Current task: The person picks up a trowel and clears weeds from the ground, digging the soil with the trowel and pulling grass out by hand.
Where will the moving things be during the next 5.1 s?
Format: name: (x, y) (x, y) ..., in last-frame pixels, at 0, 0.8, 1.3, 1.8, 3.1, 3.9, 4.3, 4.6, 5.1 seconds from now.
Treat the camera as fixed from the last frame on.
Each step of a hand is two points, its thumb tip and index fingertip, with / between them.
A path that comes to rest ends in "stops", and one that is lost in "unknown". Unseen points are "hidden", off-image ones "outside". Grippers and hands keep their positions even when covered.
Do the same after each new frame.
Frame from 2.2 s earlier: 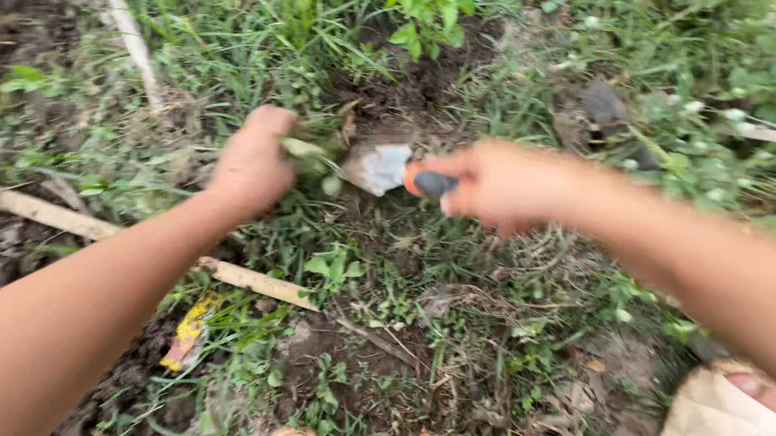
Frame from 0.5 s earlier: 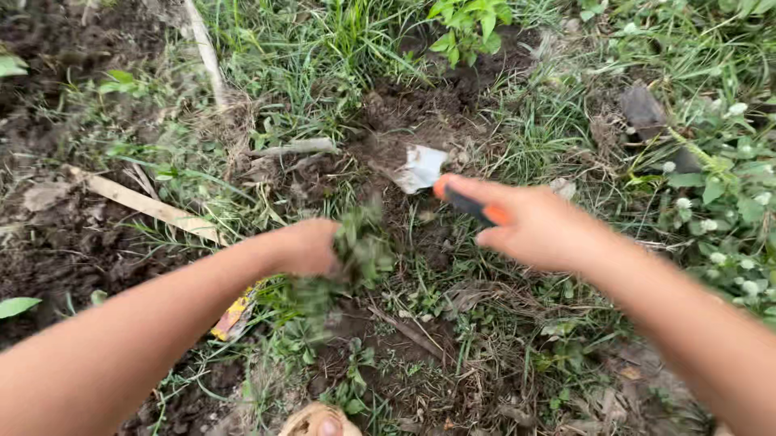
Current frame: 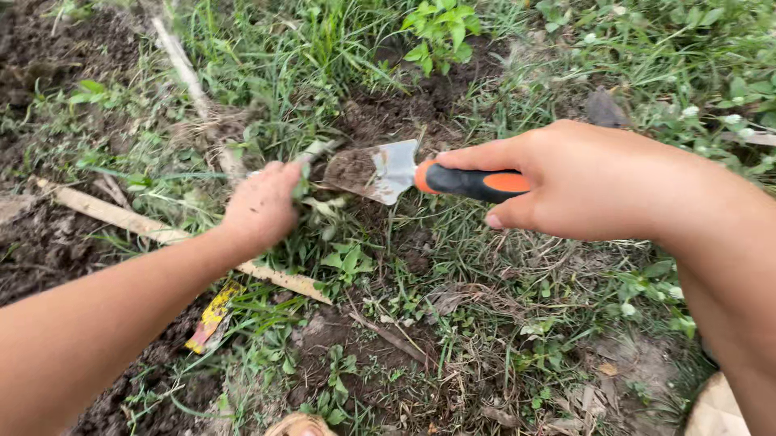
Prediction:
trowel with orange and black handle: (418, 177) (414, 156) (470, 83) outside (348, 177) (297, 139) (341, 194) (377, 225) (323, 267)
bunch of leafy weeds: (313, 212) (248, 167) (289, 187) (659, 115) hidden hidden hidden hidden hidden
long grey stick: (186, 73) (192, 70) (323, 27) outside (661, 5) stops
short grey wood piece: (309, 155) (304, 100) (299, 37) outside (704, 61) stops
flat tan bamboo slat: (182, 241) (182, 241) (182, 241) hidden (131, 241) (86, 197) (56, 263) stops
clump of grass with roots: hidden hidden hidden hidden hidden hidden hidden (249, 247) (240, 267)
left hand: (282, 203)/(291, 170) (244, 155)/(226, 124) (274, 165)/(278, 128) (649, 86)/(659, 53) (182, 266)/(200, 244) (195, 270)/(211, 255) (115, 298)/(158, 273) (234, 258)/(225, 207) (235, 285)/(221, 279)
right hand: (499, 224)/(448, 161) (479, 207)/(446, 150) (504, 149)/(498, 87) (759, 67)/outside (420, 232)/(382, 166) (366, 198)/(336, 134) (406, 226)/(376, 174) (444, 245)/(396, 216) (382, 296)/(332, 252)

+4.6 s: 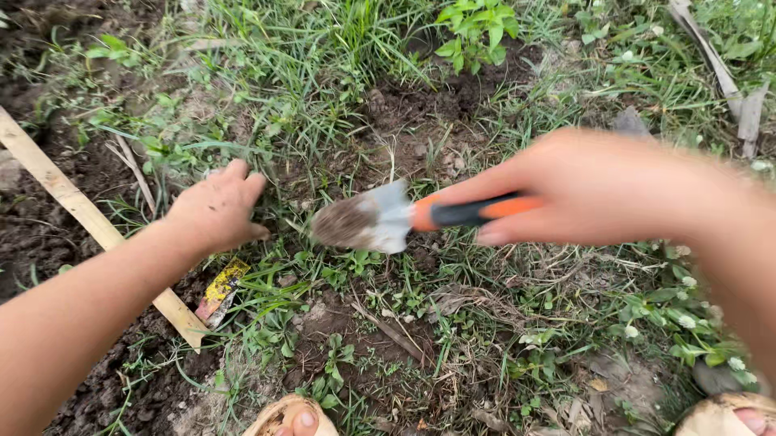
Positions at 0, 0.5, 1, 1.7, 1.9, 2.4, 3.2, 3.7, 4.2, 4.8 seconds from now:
trowel with orange and black handle: (415, 216) (352, 250) (373, 222) (407, 223) (421, 194) (480, 190) (495, 204) (437, 236) (406, 198) (537, 149)
clump of grass with roots: (279, 220) (267, 239) (230, 235) (292, 187) (304, 169) (300, 169) (318, 156) (324, 157) (322, 158) (316, 122)
left hand: (264, 230)/(260, 179) (260, 255)/(247, 248) (191, 254)/(196, 251) (285, 196)/(274, 192) (293, 184)/(284, 187) (284, 180)/(275, 171) (332, 179)/(320, 177) (331, 180)/(325, 182) (338, 184)/(336, 189) (324, 149)/(322, 132)
right hand: (479, 243)/(433, 209) (407, 284)/(363, 236) (452, 248)/(393, 214) (478, 265)/(424, 221) (501, 241)/(450, 197) (570, 235)/(518, 189) (549, 255)/(498, 196) (481, 286)/(448, 239) (441, 247)/(413, 196) (575, 207)/(527, 164)

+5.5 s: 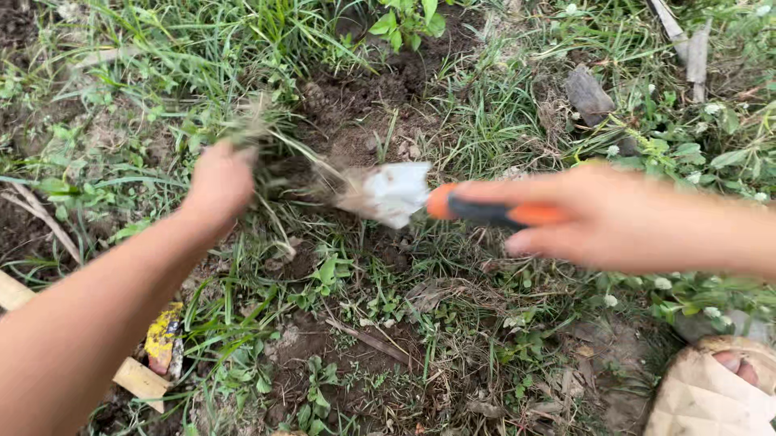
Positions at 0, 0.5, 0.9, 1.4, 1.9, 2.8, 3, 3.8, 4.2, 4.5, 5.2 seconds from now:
trowel with orange and black handle: (430, 200) (358, 211) (385, 175) (374, 156) (315, 210) (326, 213) (374, 167) (362, 175) (312, 206) (345, 187) (369, 198)
clump of grass with roots: (252, 136) (279, 123) (244, 93) (307, 242) (260, 142) (240, 110) (173, 117) (255, 111) (220, 94) (262, 165) (312, 100)
left hand: (252, 144)/(253, 144) (283, 147)/(264, 121) (248, 114)/(250, 116) (286, 235)/(293, 231) (257, 160)/(245, 144) (235, 126)/(237, 115) (190, 129)/(192, 124) (252, 129)/(246, 104) (230, 111)/(227, 101) (259, 170)/(265, 157) (304, 121)/(308, 107)
right hand: (522, 256)/(469, 203) (390, 267)/(371, 204) (445, 224)/(412, 173) (451, 197)/(382, 158) (341, 253)/(303, 193) (352, 270)/(326, 204) (442, 219)/(393, 168) (417, 213)/(394, 160) (341, 264)/(336, 202) (384, 249)/(372, 183) (388, 265)/(385, 201)

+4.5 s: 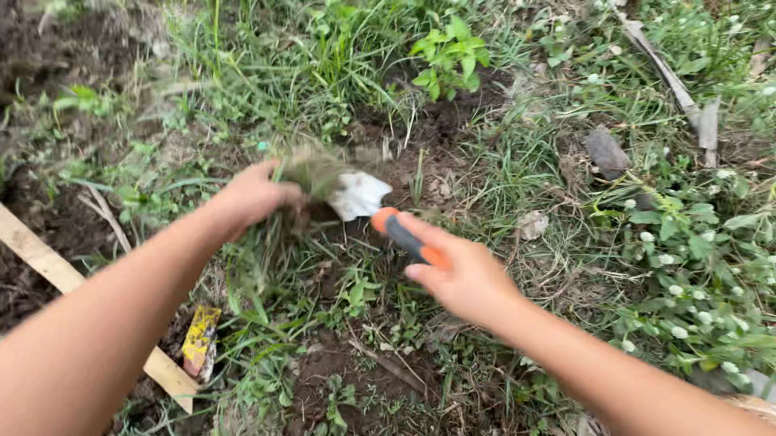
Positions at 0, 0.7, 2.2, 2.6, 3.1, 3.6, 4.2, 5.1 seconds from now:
trowel with orange and black handle: (377, 216) (395, 227) (425, 174) (370, 208) (360, 186) (397, 200) (417, 150) (397, 176)
clump of grass with roots: (297, 188) (348, 133) (288, 112) (299, 110) (247, 204) (239, 148) (351, 87) (345, 103)
left hand: (295, 192)/(300, 181) (339, 151)/(342, 138) (283, 104)/(284, 109) (289, 107)/(294, 115) (238, 171)/(241, 172) (241, 147)/(229, 137) (358, 82)/(342, 68) (335, 102)/(324, 103)
right hand: (409, 276)/(402, 213) (408, 292)/(411, 231) (464, 221)/(433, 179) (382, 260)/(374, 203) (393, 237)/(368, 185) (425, 247)/(422, 186) (432, 194)/(422, 151) (402, 227)/(403, 173)

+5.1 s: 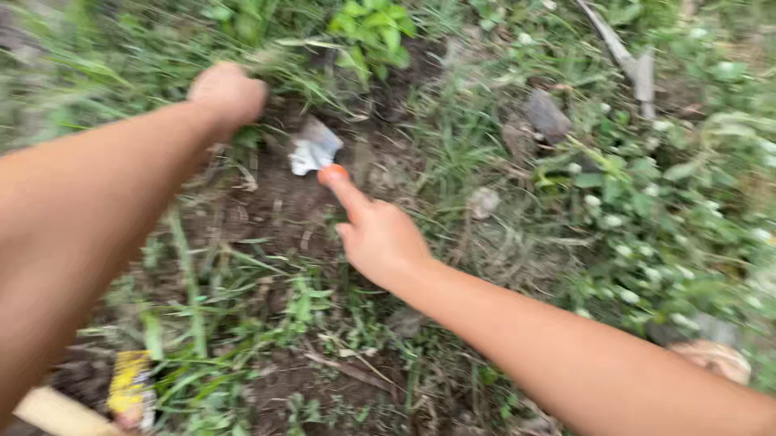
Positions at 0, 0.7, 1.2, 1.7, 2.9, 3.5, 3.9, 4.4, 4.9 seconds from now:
trowel with orange and black handle: (327, 170) (409, 147) (372, 181) (376, 158) (304, 132) (319, 165) (369, 144) (316, 135) (307, 131)
clump of grass with roots: (267, 87) (273, 114) (306, 107) (181, 156) (217, 89) (262, 106) (190, 97) (268, 69) (273, 89)
left hand: (254, 89)/(242, 91) (287, 107)/(278, 99) (305, 96)/(296, 96) (200, 123)/(212, 128) (207, 72)/(186, 62) (250, 107)/(230, 104) (183, 75)/(173, 71) (266, 64)/(248, 52) (265, 70)/(254, 73)
right hand: (343, 226)/(334, 165) (442, 177)/(421, 151) (391, 231)/(389, 177) (422, 224)/(401, 158) (349, 174)/(329, 134) (347, 225)/(339, 169) (402, 192)/(389, 137) (330, 185)/(328, 128) (319, 186)/(310, 131)

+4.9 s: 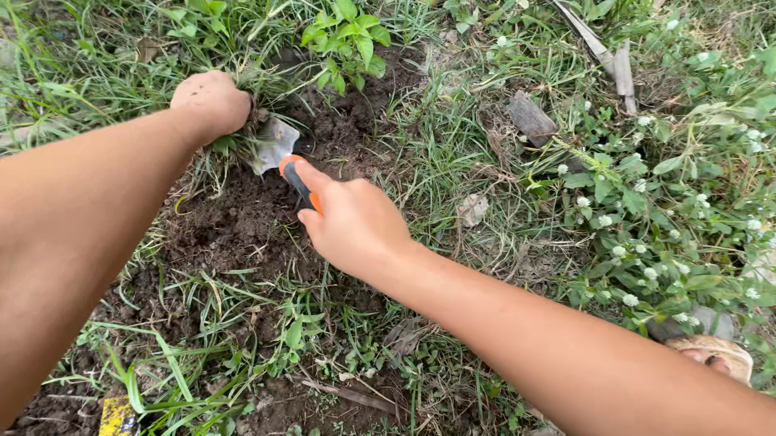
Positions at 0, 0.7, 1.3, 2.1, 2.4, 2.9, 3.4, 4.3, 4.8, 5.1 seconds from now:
trowel with orange and black handle: (286, 162) (301, 125) (225, 114) (258, 71) (269, 164) (233, 216) (199, 294) (216, 229) (207, 301) (211, 288)
clump of grass with roots: (249, 115) (49, 92) (171, 199) (25, 129) (69, 209) (26, 243) (94, 222) (15, 268) (110, 218) (64, 236)
left hand: (239, 98)/(228, 101) (81, 160)/(91, 175) (123, 193)/(132, 190) outside (24, 219)/(16, 220) outside (86, 219)/(68, 222) outside (110, 214)/(83, 212) (58, 239)/(50, 252)
right hand: (303, 217)/(289, 162) (356, 195)/(341, 127) (276, 196)/(255, 124) (323, 173)/(296, 66) (343, 225)/(315, 152) (307, 231)/(264, 192) (255, 330)/(215, 282) (288, 252)/(238, 214) (255, 340)/(216, 298) (286, 315)/(226, 281)

